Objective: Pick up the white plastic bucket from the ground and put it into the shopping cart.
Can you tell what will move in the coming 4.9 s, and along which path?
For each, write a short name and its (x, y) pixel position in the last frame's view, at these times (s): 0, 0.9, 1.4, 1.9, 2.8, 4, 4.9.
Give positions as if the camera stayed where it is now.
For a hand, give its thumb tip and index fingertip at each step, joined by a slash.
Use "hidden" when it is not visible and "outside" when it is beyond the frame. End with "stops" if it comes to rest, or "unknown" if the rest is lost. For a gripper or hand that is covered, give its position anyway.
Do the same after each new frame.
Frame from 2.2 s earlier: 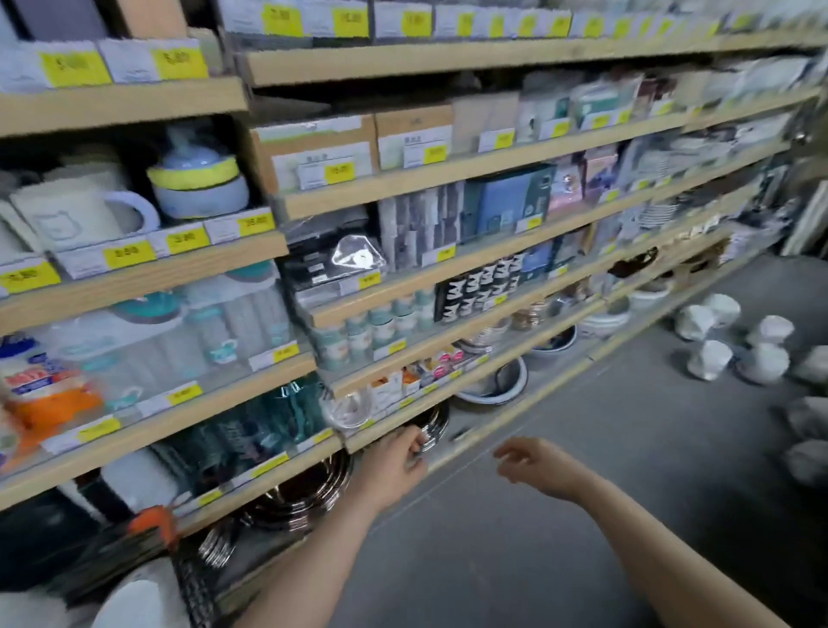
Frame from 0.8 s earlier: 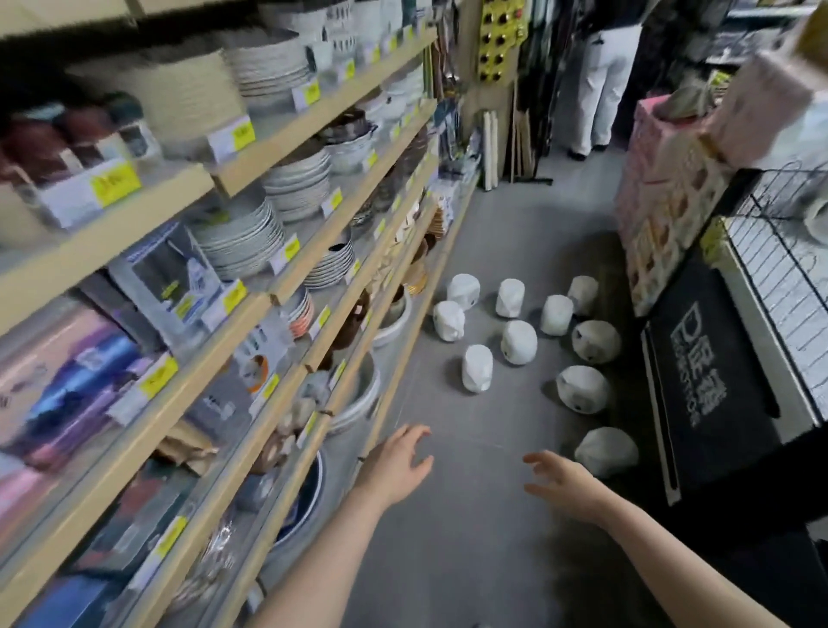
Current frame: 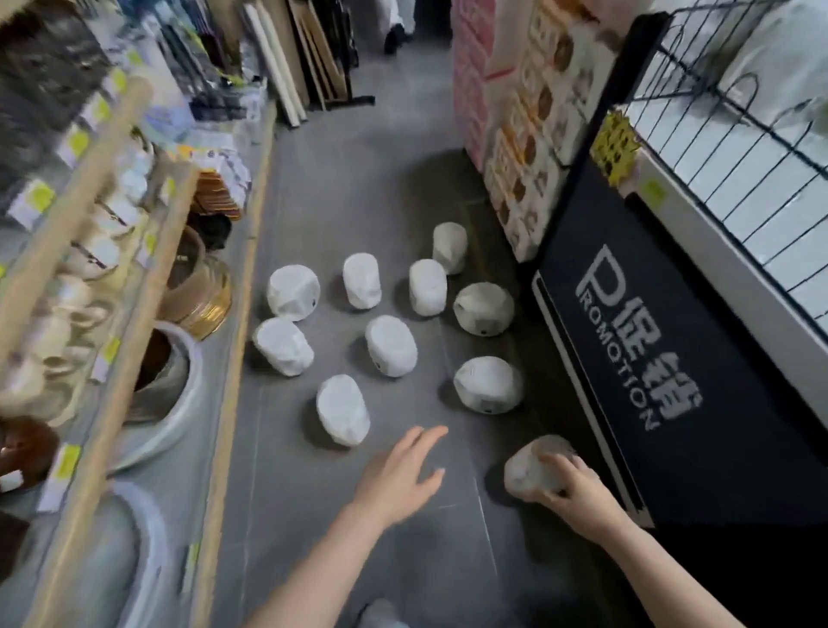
white plastic bucket: (537, 469) (485, 463) (480, 461) (462, 464) (278, 347) hidden hidden
left hand: (443, 464)/(445, 425) (469, 490)/(472, 449) (475, 491)/(475, 448) (460, 467)/(460, 431) (131, 229)/(128, 179) unknown
right hand: (530, 487)/(535, 451) (490, 491)/(489, 450) (486, 487)/(483, 444) (474, 477)/(472, 428) (244, 259)/(286, 181) unknown

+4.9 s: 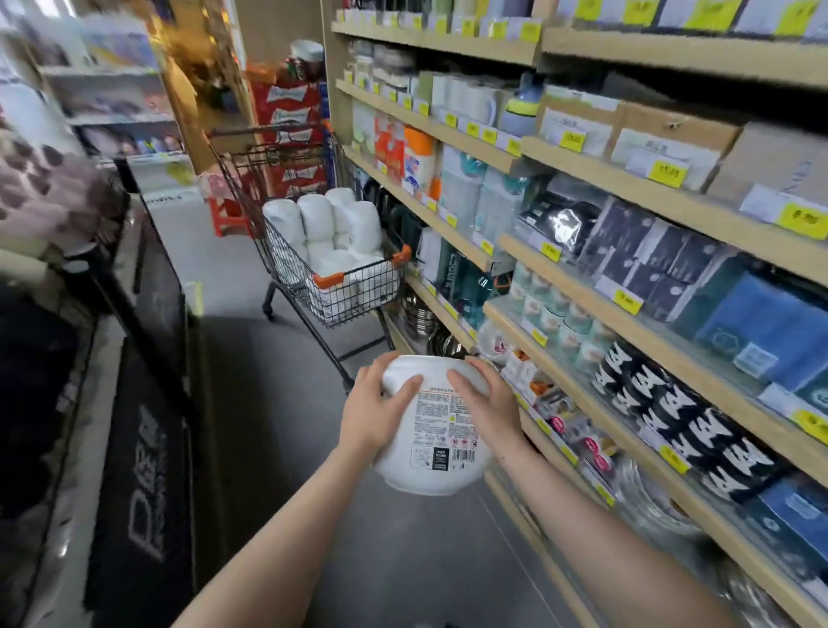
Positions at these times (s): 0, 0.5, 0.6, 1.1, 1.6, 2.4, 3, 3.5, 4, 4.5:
white plastic bucket: (432, 425) (347, 290) (327, 270) (288, 206) (292, 175) (329, 207) (325, 207) (329, 210) (325, 209) (319, 205)
left hand: (418, 377)/(406, 354) (336, 265)/(327, 256) (320, 248)/(313, 238) (285, 196)/(282, 191) (300, 174)/(301, 168) (319, 220)/(340, 209) (316, 223)/(337, 205) (318, 223)/(338, 211) (311, 226)/(335, 210) (342, 199)/(355, 199)
right hand: (445, 371)/(457, 357) (356, 262)/(366, 260) (338, 246)/(350, 247) (298, 193)/(312, 198) (301, 182)/(320, 180) (319, 225)/(333, 217) (316, 225)/(340, 215) (319, 225)/(344, 216) (316, 224)/(338, 213) (334, 211)/(345, 219)

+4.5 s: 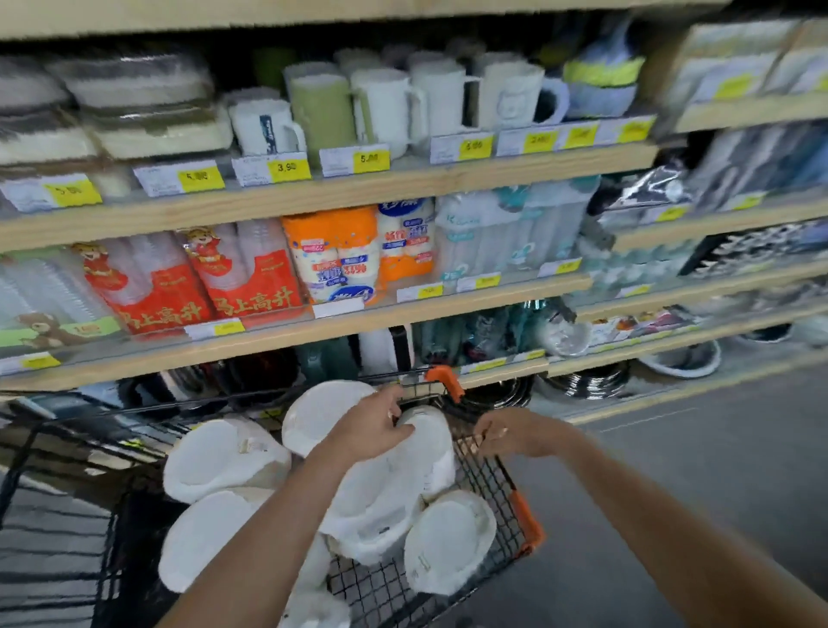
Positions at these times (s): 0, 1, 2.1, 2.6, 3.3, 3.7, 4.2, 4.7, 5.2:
left hand: (415, 423)/(407, 396) outside outside outside outside outside outside outside outside
right hand: (479, 447)/(477, 432) outside outside outside outside outside outside outside outside

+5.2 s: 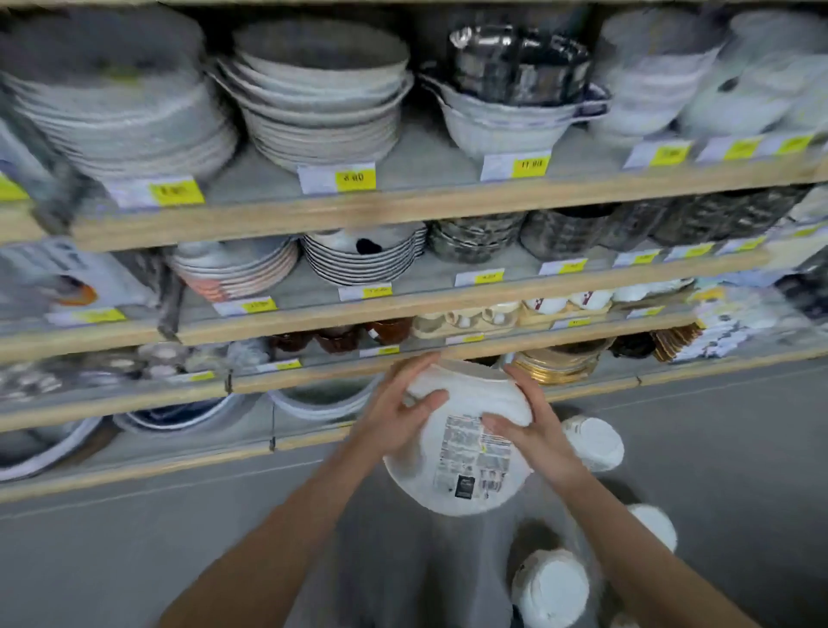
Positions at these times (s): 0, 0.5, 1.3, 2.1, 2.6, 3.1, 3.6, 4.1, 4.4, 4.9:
white plastic bucket: (459, 438) (281, 485) outside hidden hidden hidden outside outside outside hidden
left hand: (447, 392)/(441, 354) (202, 424)/(190, 377) unknown
right hand: (473, 422)/(496, 369) (264, 424)/(275, 358) unknown

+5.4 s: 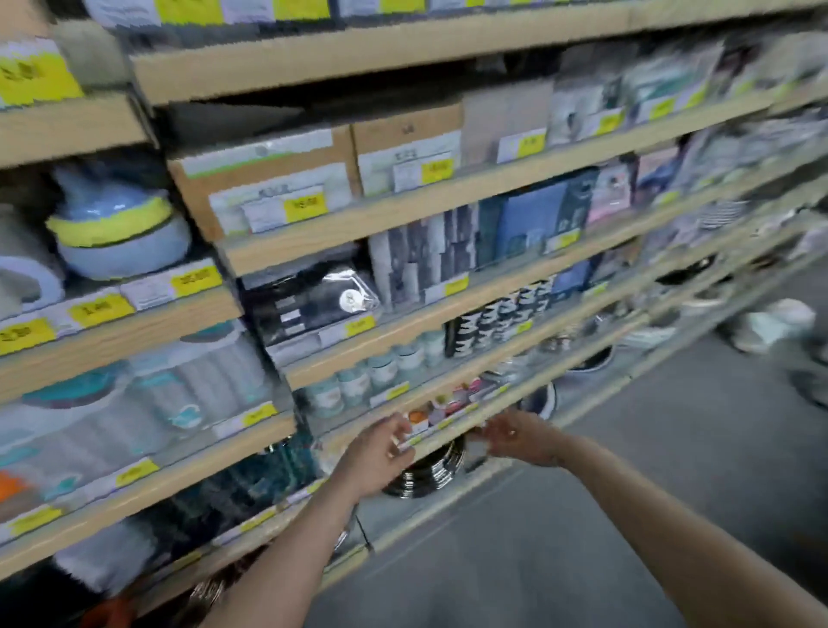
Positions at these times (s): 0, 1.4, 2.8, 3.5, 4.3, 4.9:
white plastic bucket: hidden (758, 334) (758, 334) (751, 336) (798, 290) outside
left hand: (415, 449)/(411, 433) outside (793, 299)/(787, 292) (756, 331)/(749, 320) (808, 277)/(794, 265) outside
right hand: (486, 445)/(486, 440) outside (816, 295)/(809, 290) (780, 332)/(769, 325) (820, 281)/(809, 265) outside

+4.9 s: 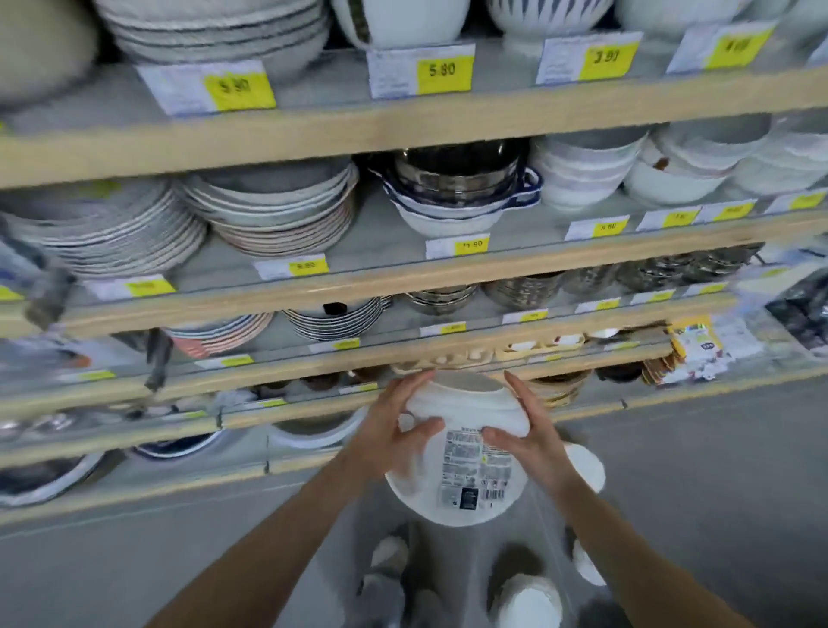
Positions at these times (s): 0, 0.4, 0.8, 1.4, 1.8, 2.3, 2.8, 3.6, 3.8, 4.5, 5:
white plastic bucket: (458, 448) (302, 459) outside outside outside outside outside outside outside outside outside
left hand: (442, 417)/(436, 369) (211, 458)/(185, 413) outside outside unknown
right hand: (472, 438)/(496, 377) (269, 445)/(274, 385) outside outside outside unknown

